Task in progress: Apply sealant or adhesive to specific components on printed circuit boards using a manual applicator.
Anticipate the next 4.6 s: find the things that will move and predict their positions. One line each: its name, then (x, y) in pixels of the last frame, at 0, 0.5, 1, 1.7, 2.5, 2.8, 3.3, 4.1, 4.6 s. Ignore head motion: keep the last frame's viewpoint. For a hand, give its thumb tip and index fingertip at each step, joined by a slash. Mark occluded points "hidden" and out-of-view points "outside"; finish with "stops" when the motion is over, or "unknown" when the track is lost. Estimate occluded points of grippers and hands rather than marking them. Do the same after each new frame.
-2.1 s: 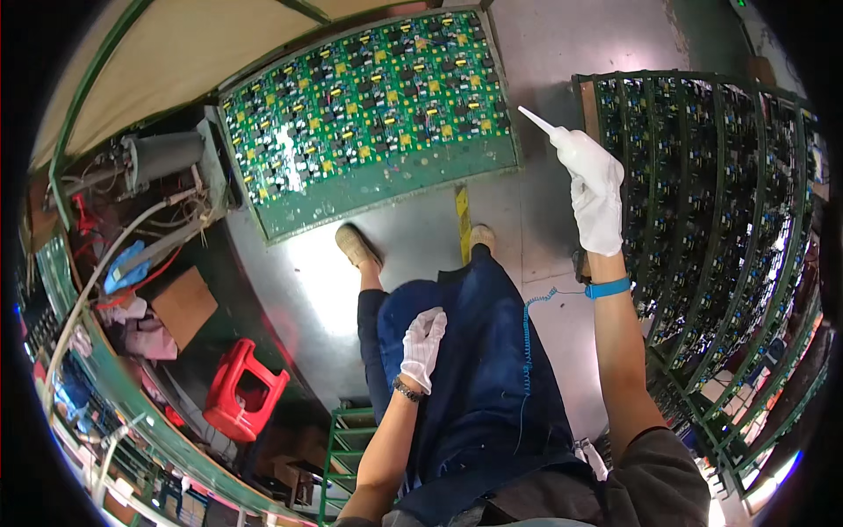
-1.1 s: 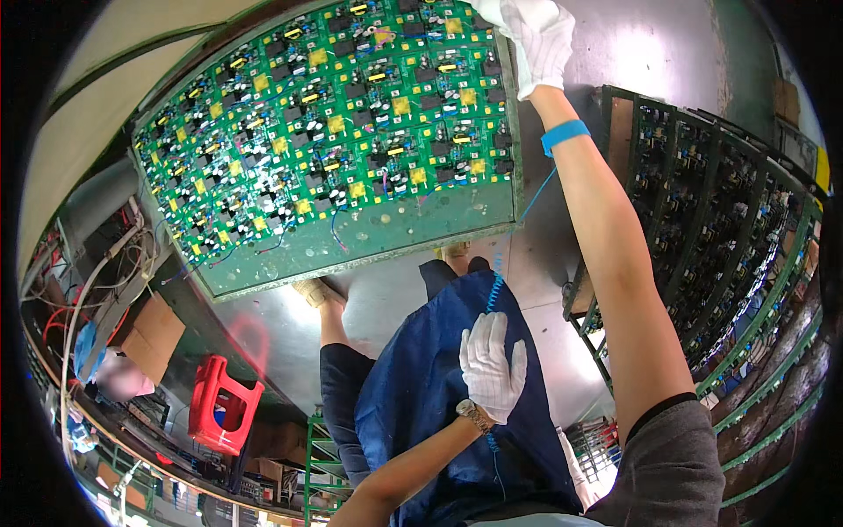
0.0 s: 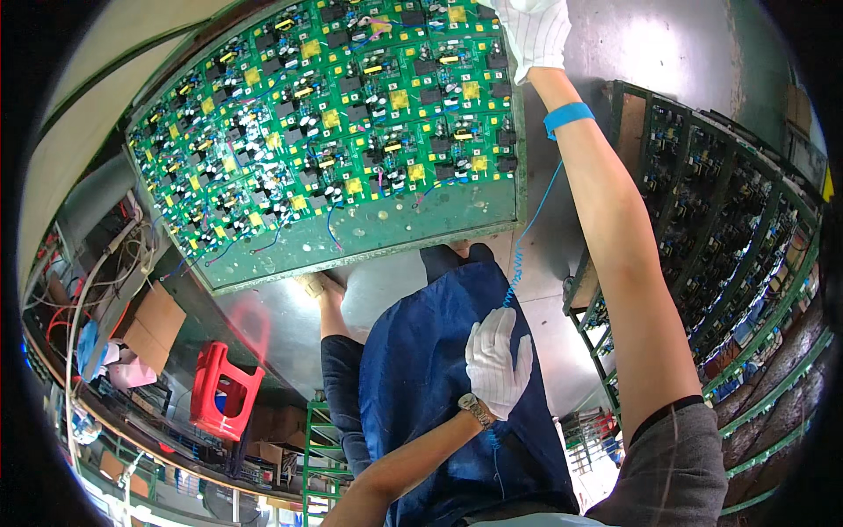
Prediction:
white squeeze bottle with nozzle: (507, 3) (490, 1) (498, 9) (510, 20) (512, 33) (517, 45) (525, 50) (519, 43) (524, 48)
right hand: outside outside (485, 1)/outside (502, 13)/(544, 6) (519, 26)/(538, 29) (538, 40)/(528, 39) (557, 47)/(529, 38) (542, 38)/(530, 36) (558, 52)/(528, 39)

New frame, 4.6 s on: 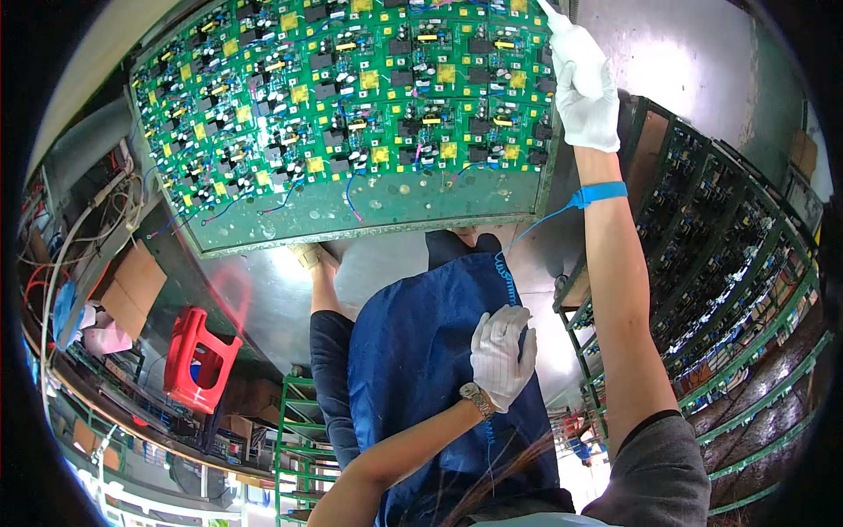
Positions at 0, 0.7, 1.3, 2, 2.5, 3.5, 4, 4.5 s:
white squeeze bottle with nozzle: (576, 51) (534, 1) outside outside outside outside (491, 0) (507, 12)
right hand: (609, 64)/(579, 43) (571, 5)/outside outside outside outside outside outside (519, 11)/(522, 10)

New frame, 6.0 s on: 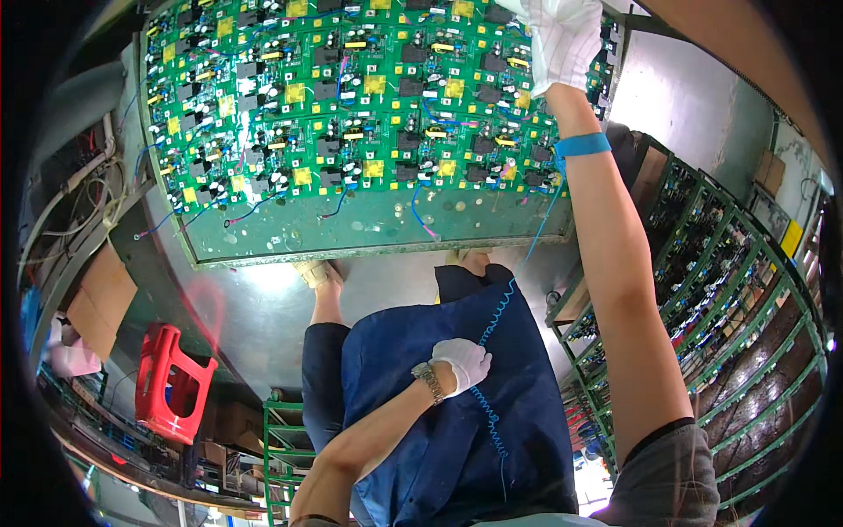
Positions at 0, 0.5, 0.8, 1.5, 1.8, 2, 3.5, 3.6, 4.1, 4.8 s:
white squeeze bottle with nozzle: (529, 7) (517, 9) (509, 8) (516, 23) (504, 20) (513, 20) (557, 35) (543, 26) outside outside
right hand: outside outside outside (523, 21)/(554, 12) (507, 13)/outside (524, 14)/(547, 5) (594, 44)/(567, 27) (583, 31)/(562, 16) outside outside

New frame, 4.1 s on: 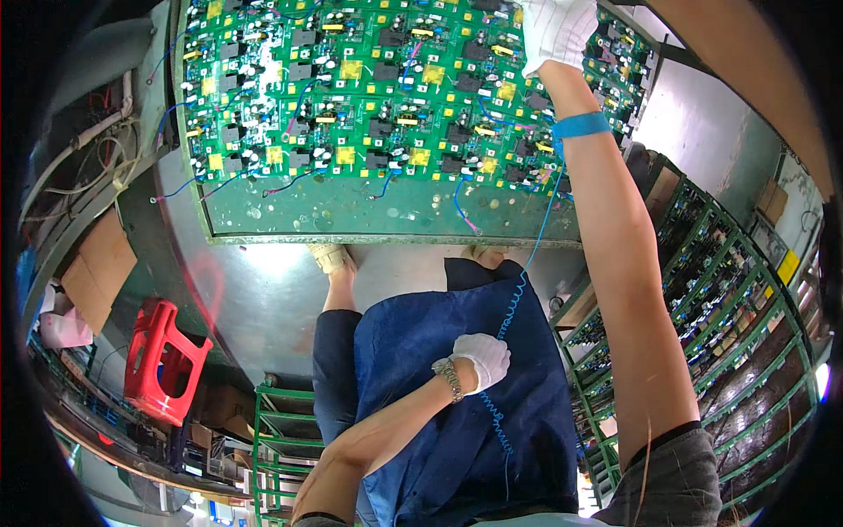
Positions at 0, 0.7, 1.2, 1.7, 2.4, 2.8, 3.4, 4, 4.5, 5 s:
white squeeze bottle with nozzle: (533, 3) outside outside (512, 8) (510, 13) (529, 25) outside outside outside outside
right hand: outside outside outside (519, 0)/outside (527, 1)/outside (559, 15)/(531, 1) outside outside outside outside

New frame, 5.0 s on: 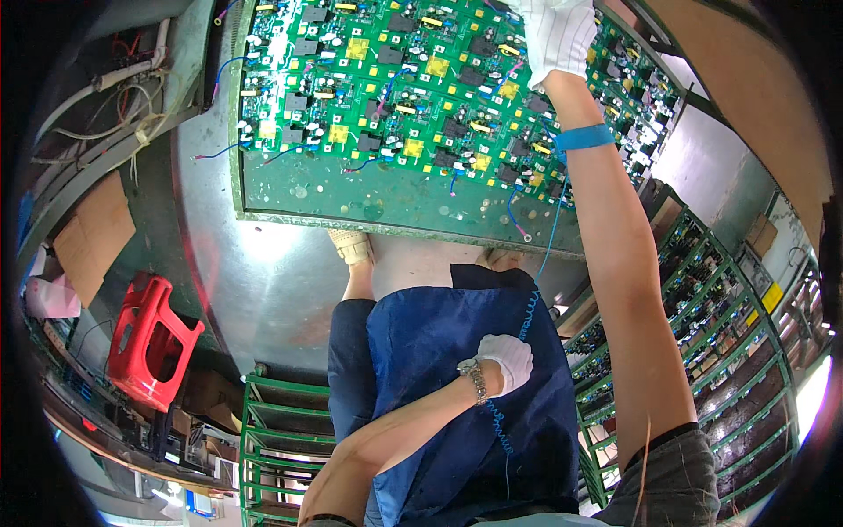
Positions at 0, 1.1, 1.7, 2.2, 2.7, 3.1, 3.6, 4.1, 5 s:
white squeeze bottle with nozzle: (527, 4) (524, 15) (556, 27) (558, 23) outside outside outside outside outside
left hand: (530, 357)/(514, 363) (527, 359)/(511, 367) (457, 333)/(444, 339) (424, 343)/(407, 345) (395, 360)/(384, 363) stops
right hand: outside outside (543, 43)/(547, 24) (583, 49)/(565, 21) (501, 18)/outside outside outside outside outside

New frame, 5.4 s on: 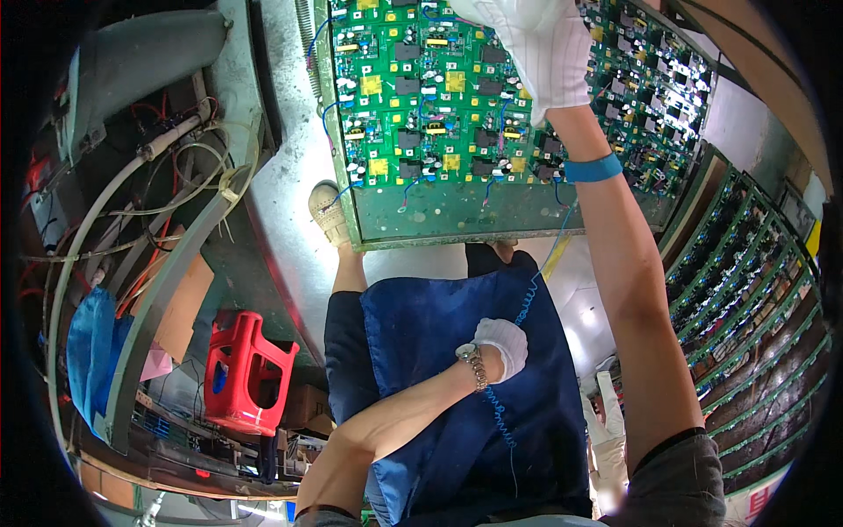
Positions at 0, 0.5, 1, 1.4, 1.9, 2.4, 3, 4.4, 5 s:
white squeeze bottle with nozzle: (498, 9) (516, 13) (527, 21) (539, 22) (536, 9) outside outside (416, 6) (417, 10)
right hand: (488, 6)/outside (528, 3)/outside (544, 10)/(547, 9) (585, 29)/(558, 18) outside outside outside outside outside

